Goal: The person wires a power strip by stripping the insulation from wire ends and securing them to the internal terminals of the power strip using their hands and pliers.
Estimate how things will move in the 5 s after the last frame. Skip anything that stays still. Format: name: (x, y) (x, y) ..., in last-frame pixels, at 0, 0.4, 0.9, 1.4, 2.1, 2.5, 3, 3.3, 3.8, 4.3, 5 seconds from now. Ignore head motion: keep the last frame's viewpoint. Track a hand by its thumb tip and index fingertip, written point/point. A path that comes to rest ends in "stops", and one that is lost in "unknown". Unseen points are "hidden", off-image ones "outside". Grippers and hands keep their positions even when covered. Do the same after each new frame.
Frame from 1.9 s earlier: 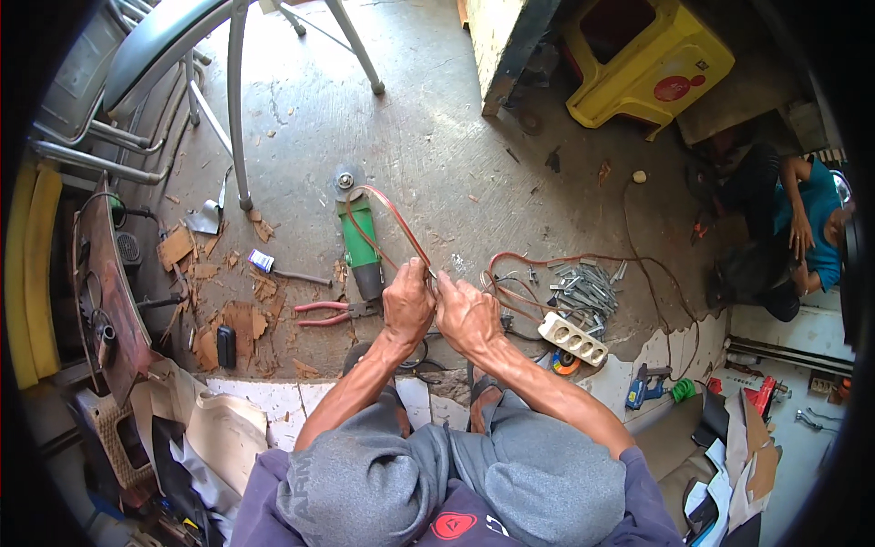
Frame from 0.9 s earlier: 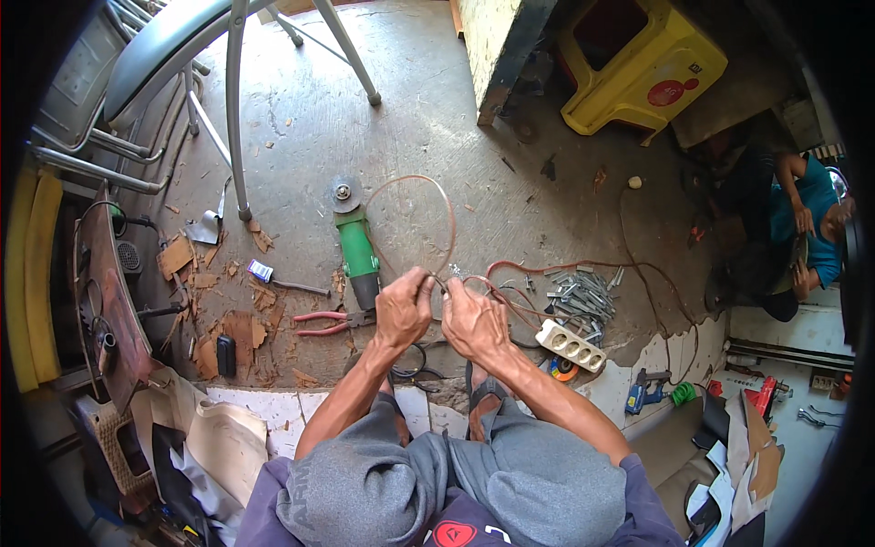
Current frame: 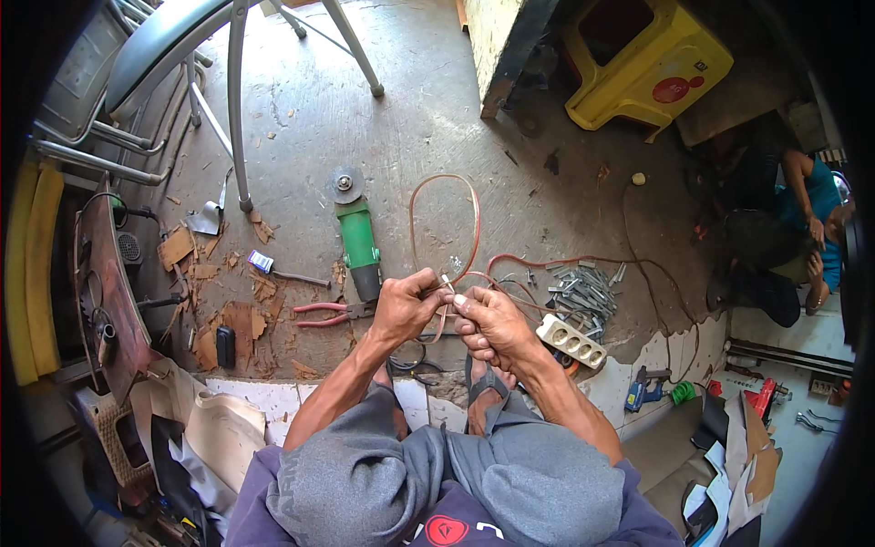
reddish electrical wire: (474, 212) (460, 207) (450, 203) (443, 210) (437, 219) (384, 210) (371, 218) (370, 214) (381, 221) stops
orange-handled screwdriver: (453, 291) (453, 285) (441, 276) (438, 275) (431, 281) (446, 307) (507, 262) stops
metal scissors: hidden hidden hidden hidden hidden hidden hidden (435, 366) (433, 283) (428, 285) (425, 284)
left hand: (450, 294)/(432, 294) (440, 280)/(436, 273) (425, 271)/(423, 262) (422, 274)/(426, 262) (422, 280)/(419, 280) (341, 237)/(343, 241) (373, 259)/(373, 253) (375, 260)/(376, 256) (396, 269)/(395, 266) (400, 276)/(398, 273) (402, 272)/(401, 272)
right hand: (458, 299)/(451, 307) (458, 293)/(454, 300) (443, 286)/(450, 282) (436, 281)/(435, 265) (440, 293)/(437, 284) (460, 319)/(454, 302) (434, 371)/(434, 359) (452, 376)/(453, 370) (430, 294)/(449, 294) (429, 299)/(449, 304) (439, 294)/(448, 289)

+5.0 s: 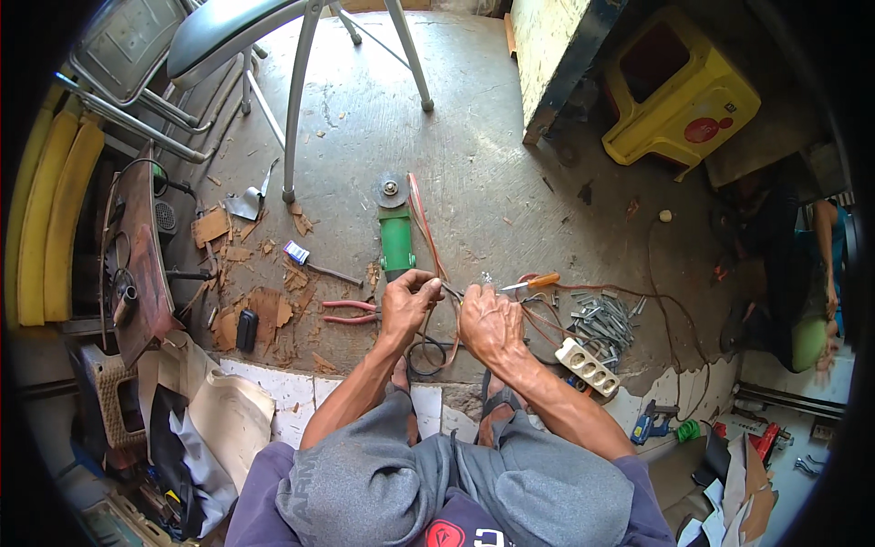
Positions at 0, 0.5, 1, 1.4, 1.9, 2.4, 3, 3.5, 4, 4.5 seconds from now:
reddish electrical wire: (424, 226) (431, 214) (443, 210) (425, 264) (462, 214) (464, 207) (461, 212) (442, 213) (426, 227) (423, 229)
metal scissors: (457, 294) (444, 300) (443, 288) (471, 324) (486, 290) (476, 310) (480, 313) (482, 300) (471, 301) (462, 302)
left hand: (435, 280)/(434, 281) (420, 282)/(419, 282) (420, 265)/(418, 268) (396, 241)/(401, 247) (461, 271)/(456, 273) (457, 292)/(452, 290) (466, 298)/(457, 298) (450, 276)/(444, 283) (441, 276)/(442, 291) (437, 278)/(435, 289)
right hand: (468, 305)/(478, 302) (457, 315)/(463, 309) (454, 303)/(458, 301) (483, 316)/(488, 318) (493, 303)/(502, 304) (483, 325)/(493, 322) (489, 327)/(497, 321) (477, 311)/(496, 318) (473, 313)/(487, 312) (465, 313)/(482, 310)

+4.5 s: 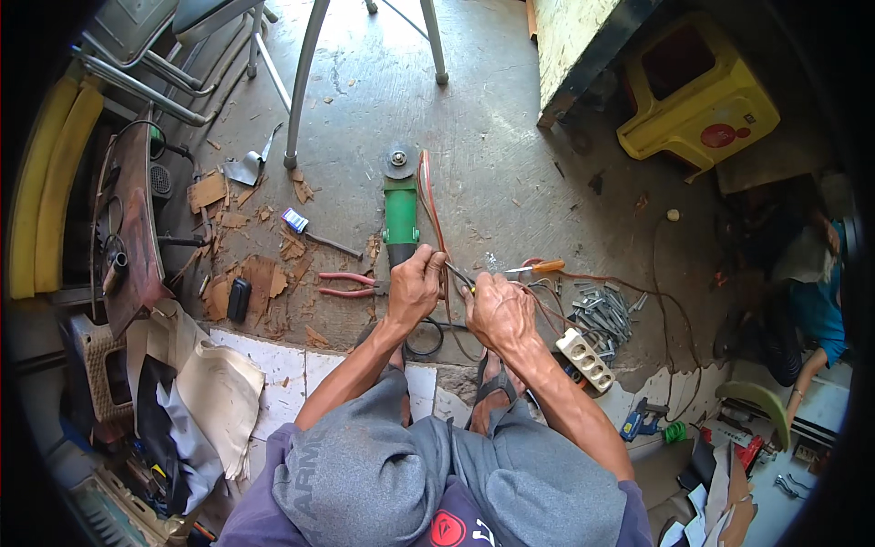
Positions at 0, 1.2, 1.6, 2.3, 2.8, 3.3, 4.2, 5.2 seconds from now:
reddish electrical wire: (431, 202) (436, 191) (435, 194) (434, 188) (434, 189) (446, 186) (442, 184) (440, 194)
metal scissors: (466, 282) (463, 264) (465, 258) (461, 263) (459, 260) (469, 263) (474, 275) (473, 274)
left hand: (442, 254)/(439, 266) (442, 241)/(445, 249) (441, 238)/(446, 245) (430, 235)/(438, 240) (438, 239)/(444, 257) (446, 243)/(448, 253) (436, 249)/(440, 255) (449, 247)/(443, 247)
right hand: (468, 293)/(486, 291) (470, 284)/(478, 282) (476, 271)/(488, 268) (463, 276)/(478, 278) (475, 275)/(479, 273) (480, 278)/(487, 275) (460, 273)/(460, 307) (461, 279)/(464, 296)

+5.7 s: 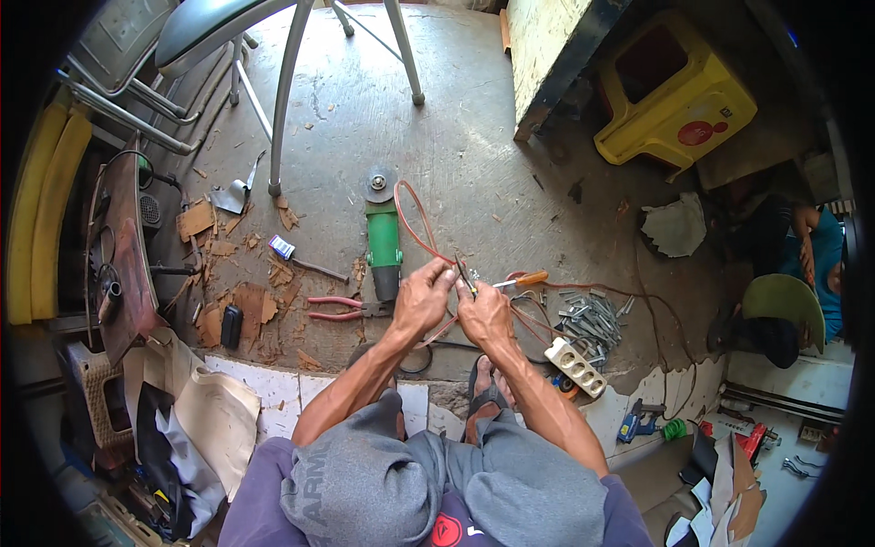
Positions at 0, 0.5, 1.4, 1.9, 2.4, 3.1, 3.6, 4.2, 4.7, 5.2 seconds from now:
reddish electrical wire: (421, 215) (421, 213) (425, 214) (427, 214) (421, 214) (409, 216) (417, 215) (423, 226) (461, 227) (437, 224)
metal scissors: (468, 283) (474, 275) (457, 283) (457, 286) (451, 301) (513, 311) (529, 322) stops
left hand: (453, 274)/(449, 282) (440, 260)/(430, 243) (434, 270)/(435, 272) (433, 273)/(434, 279) (429, 277)/(434, 282) (395, 250)/(399, 260) (432, 284)/(430, 283) (442, 298)/(445, 300) (408, 276)/(422, 287) (371, 249)/(380, 247)
right hand: (460, 280)/(469, 293) (468, 280)/(483, 285) (445, 282)/(447, 310) (444, 286)/(444, 310) (442, 305)/(434, 321) (499, 311)/(514, 298) (445, 291)/(450, 287) (462, 292)/(460, 318) (479, 273)/(477, 287) (351, 349)/(346, 326)

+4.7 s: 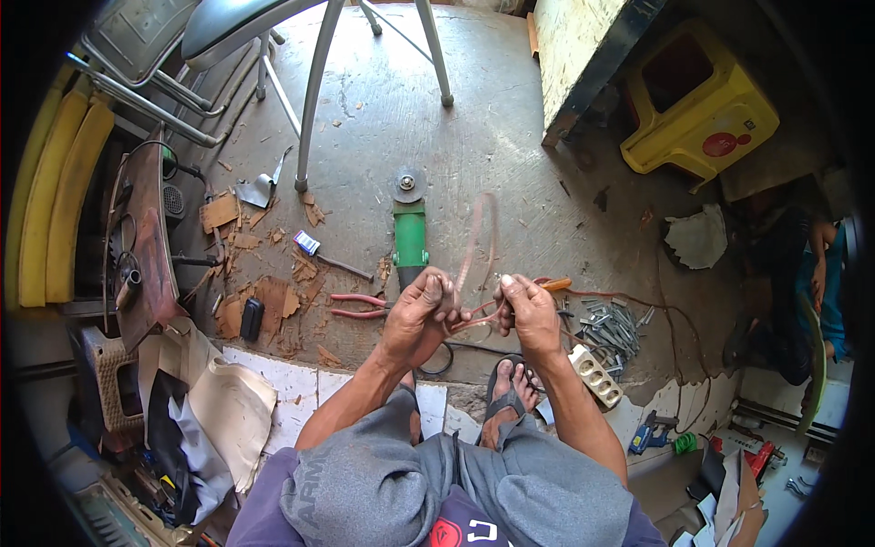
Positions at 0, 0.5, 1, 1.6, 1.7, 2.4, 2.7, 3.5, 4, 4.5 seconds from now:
reddish electrical wire: (489, 232) (466, 228) (457, 218) (465, 227) (466, 227) (465, 228) (454, 231) (443, 234) (446, 229) (449, 239)
red-handled pliers: (368, 306) (368, 306) (394, 320) (429, 338) (442, 342) (466, 401) (463, 378) (497, 304) (492, 315) (477, 318)
left hand: (435, 279)/(448, 291) (399, 251)/(407, 249) (424, 257)/(428, 252) (421, 240)/(425, 246) (411, 240)/(414, 249) (458, 256)/(455, 258) (445, 262)/(443, 262) (478, 296)/(475, 294) (500, 318)/(480, 307) (495, 315)/(477, 307)
right hand: (505, 279)/(502, 293) (370, 348)/(366, 325) (401, 332)/(409, 327) (446, 342)/(448, 337) (471, 354)/(466, 353) (456, 397)/(471, 393) (469, 394)/(475, 395) (486, 331)/(492, 326) (491, 337)/(495, 336) (490, 334)/(486, 328)

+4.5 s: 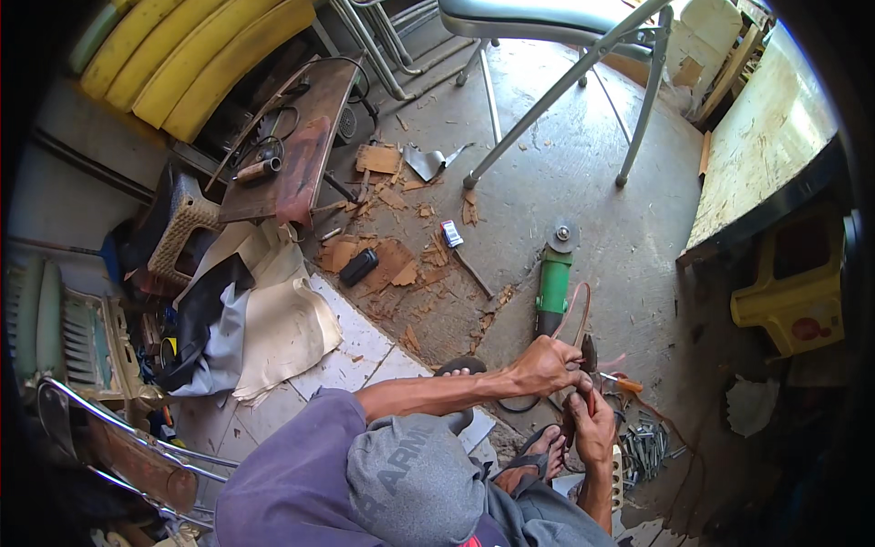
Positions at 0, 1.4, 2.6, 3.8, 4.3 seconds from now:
reddish electrical wire: (587, 301) (592, 324) (665, 358) (453, 337) (460, 336)
red-handled pliers: (589, 376) (640, 357) hidden hidden hidden
left hand: (588, 382)/(575, 368) (567, 288)/(558, 292) (659, 356)/(653, 344) (404, 370)/(415, 374) (406, 363)/(408, 370)
right hand: (574, 396)/(571, 390) (624, 370)/(628, 370) (670, 355)/(666, 352) (409, 176)/(410, 160) (421, 180)/(430, 177)

